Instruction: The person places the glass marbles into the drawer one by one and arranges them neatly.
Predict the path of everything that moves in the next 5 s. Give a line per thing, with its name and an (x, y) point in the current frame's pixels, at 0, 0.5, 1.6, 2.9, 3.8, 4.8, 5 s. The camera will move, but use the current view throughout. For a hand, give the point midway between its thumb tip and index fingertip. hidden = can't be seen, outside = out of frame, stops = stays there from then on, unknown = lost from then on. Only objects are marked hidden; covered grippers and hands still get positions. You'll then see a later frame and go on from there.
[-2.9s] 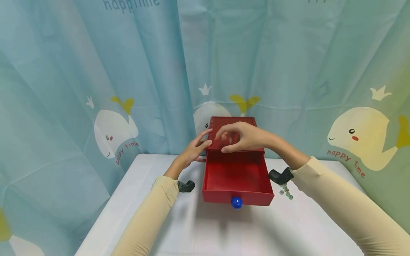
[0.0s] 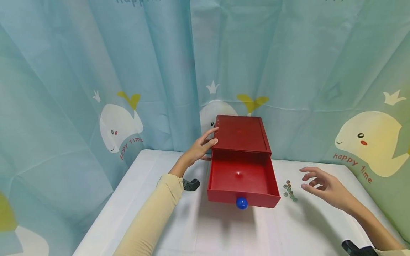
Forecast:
clear greenish glass marble: (295, 200) (295, 200) (295, 200) (295, 199) (296, 200) (302, 177) (303, 171)
right hand: (302, 180) (298, 190) (295, 199) (296, 202) (298, 202) (303, 180) (304, 175)

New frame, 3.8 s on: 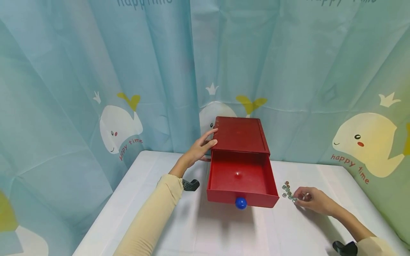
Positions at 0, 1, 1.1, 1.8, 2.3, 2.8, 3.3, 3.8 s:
clear greenish glass marble: (294, 200) (300, 177) (301, 172) (307, 140) (306, 126) (297, 122) (275, 126) (249, 135)
right hand: (296, 203) (301, 180) (303, 175) (309, 145) (308, 130) (298, 126) (277, 129) (251, 138)

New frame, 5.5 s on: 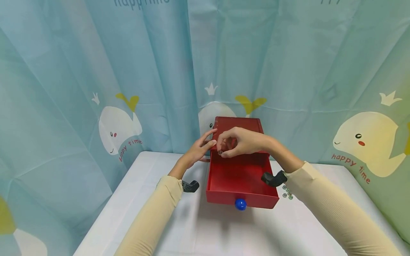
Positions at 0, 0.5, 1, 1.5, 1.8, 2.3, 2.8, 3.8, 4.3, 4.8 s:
clear greenish glass marble: (220, 153) (220, 156) (211, 188) stops
right hand: (221, 155) (222, 156) (221, 154) (225, 150) (230, 146) (245, 141) (266, 142) (289, 156) (292, 167) (292, 179)

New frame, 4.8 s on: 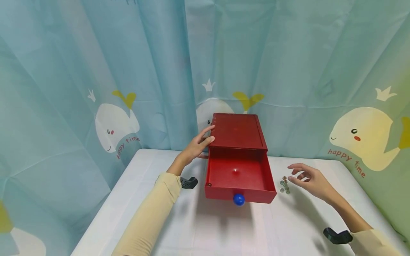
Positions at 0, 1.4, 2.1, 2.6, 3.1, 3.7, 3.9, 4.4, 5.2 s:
clear greenish glass marble: (288, 192) (288, 191) (291, 190) (291, 190) (291, 190) (293, 189) (295, 186) (295, 176) (299, 149)
right hand: (289, 175) (288, 192) (291, 192) (291, 193) (291, 194) (295, 192) (295, 188) (295, 179) (299, 153)

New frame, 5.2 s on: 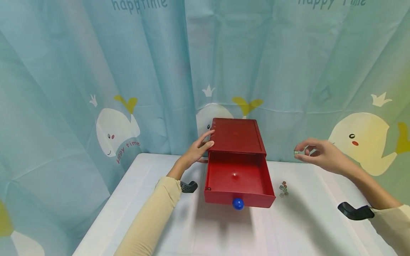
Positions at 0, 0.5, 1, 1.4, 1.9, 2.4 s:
clear greenish glass marble: (296, 152) (297, 136) (291, 134) (279, 137) (258, 142) (233, 148)
right hand: (298, 157) (298, 139) (292, 138) (280, 141) (259, 145) (233, 152)

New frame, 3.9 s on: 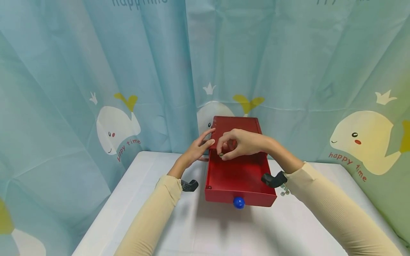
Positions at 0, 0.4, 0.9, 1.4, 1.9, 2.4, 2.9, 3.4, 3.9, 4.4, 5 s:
clear greenish glass marble: (221, 154) (218, 183) hidden hidden hidden hidden hidden hidden hidden hidden hidden
right hand: (221, 158) (221, 156) (222, 155) (231, 149) (250, 147) (270, 145) (286, 152) (292, 162) (291, 173) (289, 182) (287, 190)

